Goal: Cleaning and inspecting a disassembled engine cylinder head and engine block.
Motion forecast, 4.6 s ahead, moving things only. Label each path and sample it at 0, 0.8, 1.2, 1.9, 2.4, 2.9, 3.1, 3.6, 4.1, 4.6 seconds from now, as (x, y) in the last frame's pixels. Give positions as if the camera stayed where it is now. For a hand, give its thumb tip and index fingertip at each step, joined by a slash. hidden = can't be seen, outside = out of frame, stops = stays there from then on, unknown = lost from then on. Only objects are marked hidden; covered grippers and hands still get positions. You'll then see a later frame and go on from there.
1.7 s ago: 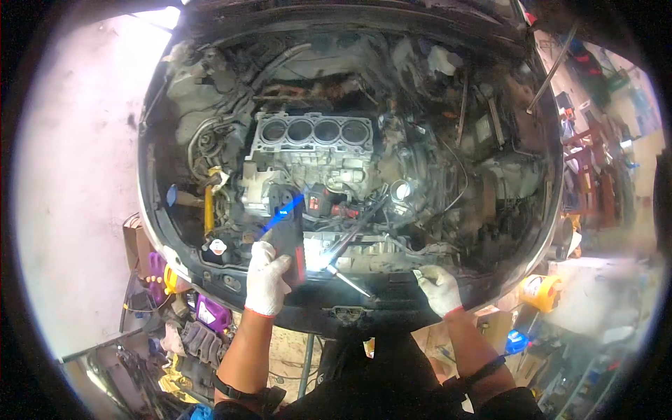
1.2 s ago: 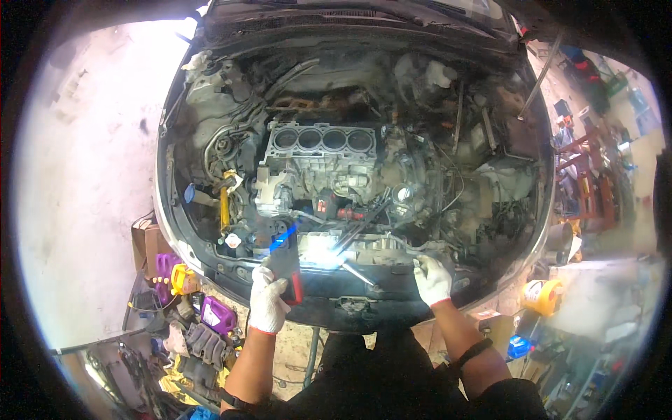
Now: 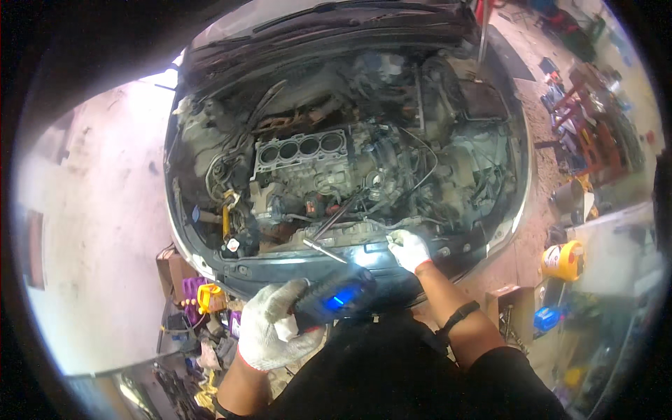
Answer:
black and red LED work light: (328, 301) (258, 409) outside outside outside outside outside outside (238, 419) (187, 352)
small white folded wipe: (286, 328) hidden hidden outside outside hidden hidden hidden hidden hidden
left hand: (314, 327)/(295, 285) (278, 417)/(273, 419) outside outside outside outside outside outside outside (196, 359)/(196, 359)
right hand: (389, 245)/(390, 237) (403, 220)/(403, 214) (361, 319)/(357, 310) outside outside outside outside outside outside outside

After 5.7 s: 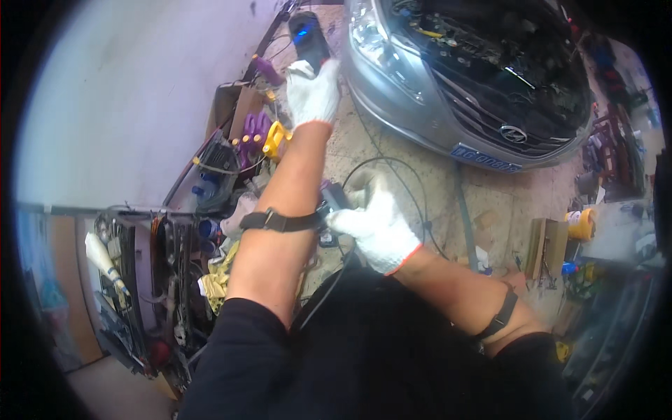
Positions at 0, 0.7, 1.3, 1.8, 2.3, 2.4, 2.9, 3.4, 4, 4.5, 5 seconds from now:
black and red LED work light: (310, 44) outside outside outside (482, 11) (478, 12) (471, 16) (471, 26) (481, 27) (470, 23) (474, 31)
small white folded wipe: (300, 69) outside outside outside (474, 7) (470, 9) (464, 12) (462, 21) (469, 24) (458, 22) hidden
left hand: (324, 64)/(318, 73) outside outside outside (483, 17)/(477, 9) (481, 19)/(474, 11) (476, 26)/(474, 25) (468, 29)/(466, 24) (473, 30)/(471, 25) (461, 30)/(463, 25) (477, 38)/(481, 34)
right hand: (328, 214)/(349, 180) (389, 70)/(381, 76) (417, 22)/(415, 24) (438, 15)/(429, 13) (505, 45)/(503, 50) (527, 53)/(523, 55) (544, 13)/(551, 18) (531, 61)/(531, 64) (544, 111)/(549, 108) stops

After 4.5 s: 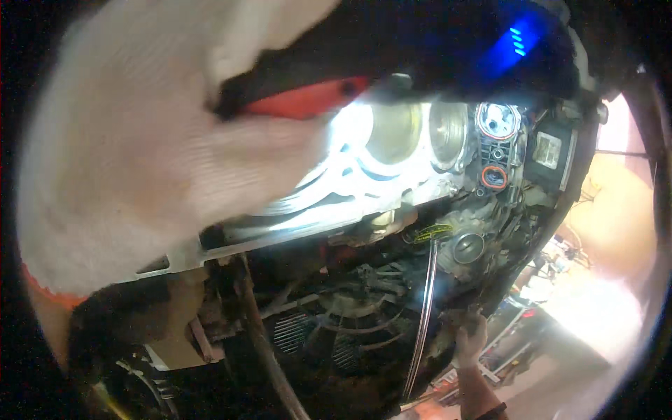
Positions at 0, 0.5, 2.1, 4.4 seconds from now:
black and red LED work light: (410, 58) (406, 94) outside outside
left hand: (276, 151)/(312, 65) (399, 220)/(451, 172) (90, 58)/(102, 14) (119, 35)/outside

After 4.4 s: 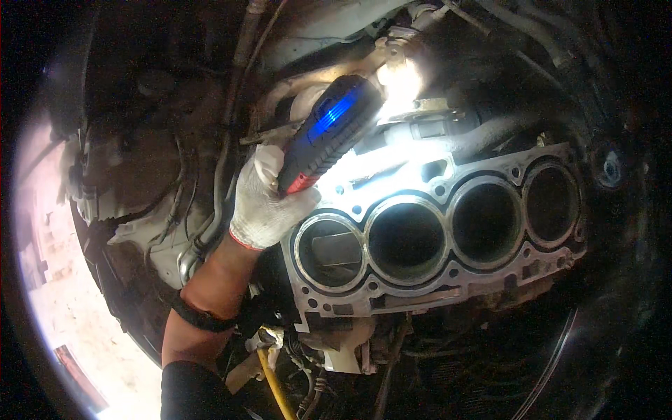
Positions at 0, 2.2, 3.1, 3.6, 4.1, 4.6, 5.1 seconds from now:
black and red LED work light: (327, 134) outside (162, 403) (154, 408) (120, 396) outside hidden
small white folded wipe: (268, 164) outside (159, 404) (148, 406) (109, 380) (91, 275) (120, 140)
left hand: (304, 192)/(297, 146) outside (179, 417)/(172, 409) outside/(153, 402) (128, 393)/(94, 374) (146, 408)/outside (117, 142)/(122, 128)

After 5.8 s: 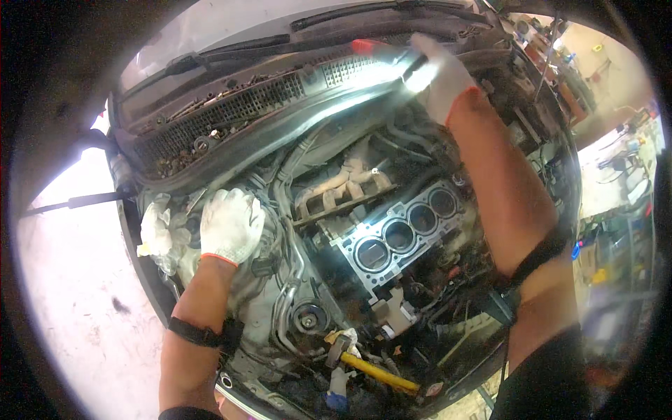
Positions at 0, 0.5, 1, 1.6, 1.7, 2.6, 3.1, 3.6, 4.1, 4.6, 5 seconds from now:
small metal scraper blade: hidden hidden hidden hidden hidden (364, 227) (360, 229) (365, 232) (391, 249) (385, 245) (392, 223)
small white folded wipe: (255, 208) (252, 210) (252, 205) (244, 209) (242, 209) (240, 206) (242, 206) (246, 203) (244, 202) (236, 206) (236, 205)
left hand: (257, 210)/(249, 209) (256, 210)/(248, 209) (253, 211)/(245, 209) (245, 215)/(240, 206) (245, 215)/(241, 205) (242, 211)/(235, 200) (244, 211)/(237, 201) (244, 209)/(237, 201) (245, 208)/(237, 203) (240, 210)/(231, 200) (240, 210)/(232, 202)
right hand: (410, 62)/(412, 39) (419, 32)/(397, 55) (395, 195)/(393, 192) (371, 222)/(363, 216) (368, 222)/(361, 216) (374, 221)/(364, 211) (369, 210)/(368, 211) (373, 221)/(372, 217) (400, 244)/(396, 236) (390, 252)/(385, 248) (414, 222)/(408, 213)

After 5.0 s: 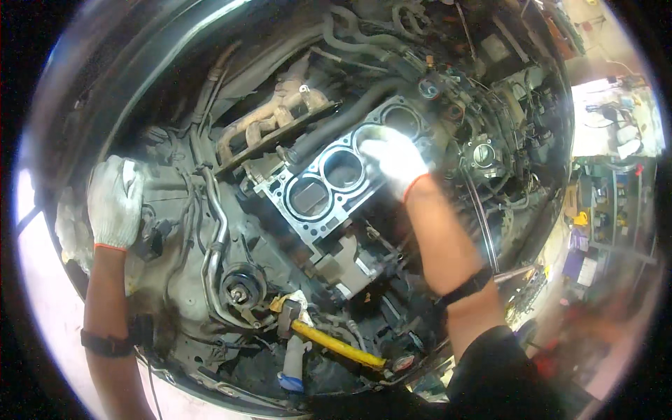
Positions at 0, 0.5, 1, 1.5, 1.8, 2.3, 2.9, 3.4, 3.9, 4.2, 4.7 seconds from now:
small metal scraper blade: (333, 153) (344, 122) (321, 133) (324, 127) (318, 132) (320, 132) (306, 143) (309, 123) (326, 127) (335, 129) hidden
right hand: (361, 149)/(354, 138) (338, 119)/(345, 116) (312, 133)/(318, 136) (326, 128)/(327, 125) (314, 133)/(315, 136) (313, 138)/(316, 136) (309, 143)/(317, 139) (309, 130)/(312, 124) (329, 131)/(330, 122) (336, 137)/(340, 133) (314, 146)/(320, 139)

